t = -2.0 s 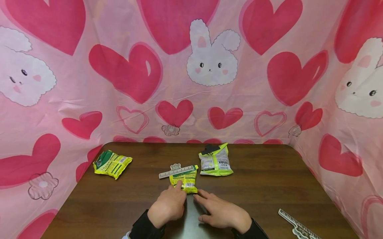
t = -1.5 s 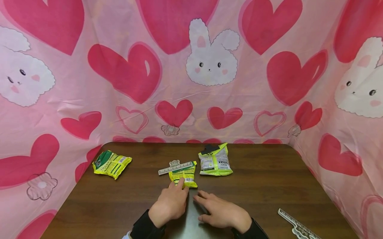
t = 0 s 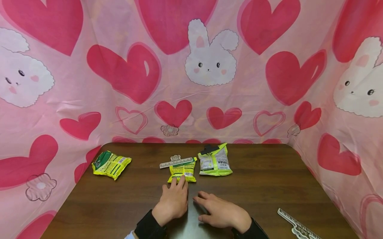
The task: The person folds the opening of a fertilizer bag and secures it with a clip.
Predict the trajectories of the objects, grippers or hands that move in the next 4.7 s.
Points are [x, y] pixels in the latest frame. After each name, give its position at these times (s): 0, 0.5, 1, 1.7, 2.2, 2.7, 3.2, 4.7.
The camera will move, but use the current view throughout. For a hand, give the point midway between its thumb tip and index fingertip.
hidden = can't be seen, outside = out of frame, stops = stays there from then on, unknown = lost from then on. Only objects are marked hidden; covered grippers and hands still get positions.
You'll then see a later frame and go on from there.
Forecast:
yellow fertilizer bag with white clip: [183, 170] [182, 166] [182, 164] stops
left hand: [185, 195] [185, 190] [186, 188] [186, 188] [185, 193] [182, 196] [171, 189] [125, 172]

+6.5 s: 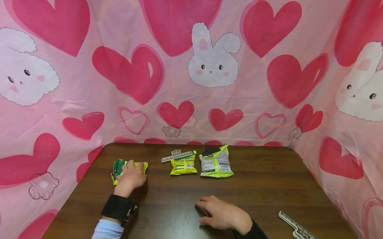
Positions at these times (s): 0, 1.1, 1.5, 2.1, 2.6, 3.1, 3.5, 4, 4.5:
yellow and green fertilizer bag: [129, 173] [135, 182] [136, 182] [140, 187] [142, 188] [147, 192] [151, 195] [160, 200] [165, 201]
left hand: [141, 172] [145, 178] [144, 180] [144, 185] [142, 187] [147, 190] [151, 192] [162, 196] [161, 196]

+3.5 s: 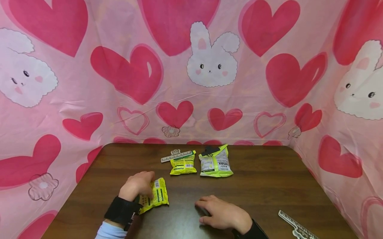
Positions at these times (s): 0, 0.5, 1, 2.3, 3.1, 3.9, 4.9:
yellow and green fertilizer bag: [151, 195] [160, 200] [164, 201] [176, 204] [189, 203] [194, 204] [196, 206]
left hand: [151, 192] [161, 196] [161, 196] [170, 201] [183, 196] [187, 199] [193, 217]
right hand: [194, 216] [194, 217] [194, 217] [195, 215] [193, 219] [199, 229] [200, 225]

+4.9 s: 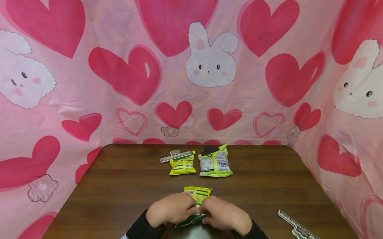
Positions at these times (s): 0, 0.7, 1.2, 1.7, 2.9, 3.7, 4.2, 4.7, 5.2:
yellow and green fertilizer bag: [195, 206] [197, 205] [200, 205] [200, 205] [197, 198] [195, 200] stops
left hand: [193, 217] [189, 224] [191, 211] [193, 198] [191, 192] [191, 197] stops
right hand: [200, 226] [200, 219] [200, 212] [203, 199] [201, 194] [199, 198] [201, 200] [202, 201] [203, 201]

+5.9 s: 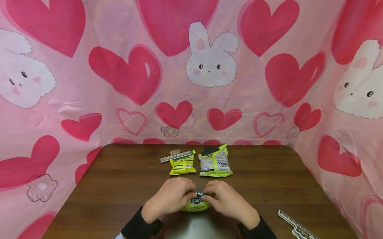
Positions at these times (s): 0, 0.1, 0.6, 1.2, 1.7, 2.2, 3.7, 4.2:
left hand: [192, 199] [192, 200] [196, 200] [193, 203] [191, 204] stops
right hand: [198, 201] [199, 201] [196, 201] [198, 203] [203, 203] [203, 204] [229, 193] [251, 197]

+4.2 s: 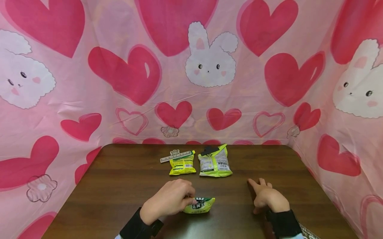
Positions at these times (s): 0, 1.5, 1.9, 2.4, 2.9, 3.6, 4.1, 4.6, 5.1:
white ruler clip: [299, 227] hidden [287, 224] [283, 218] [277, 215] [270, 209] [266, 204] [262, 200] [257, 198]
right hand: [251, 197] [273, 203] [270, 203] [269, 202] [264, 206] [257, 198] [263, 207] [256, 203] [249, 201]

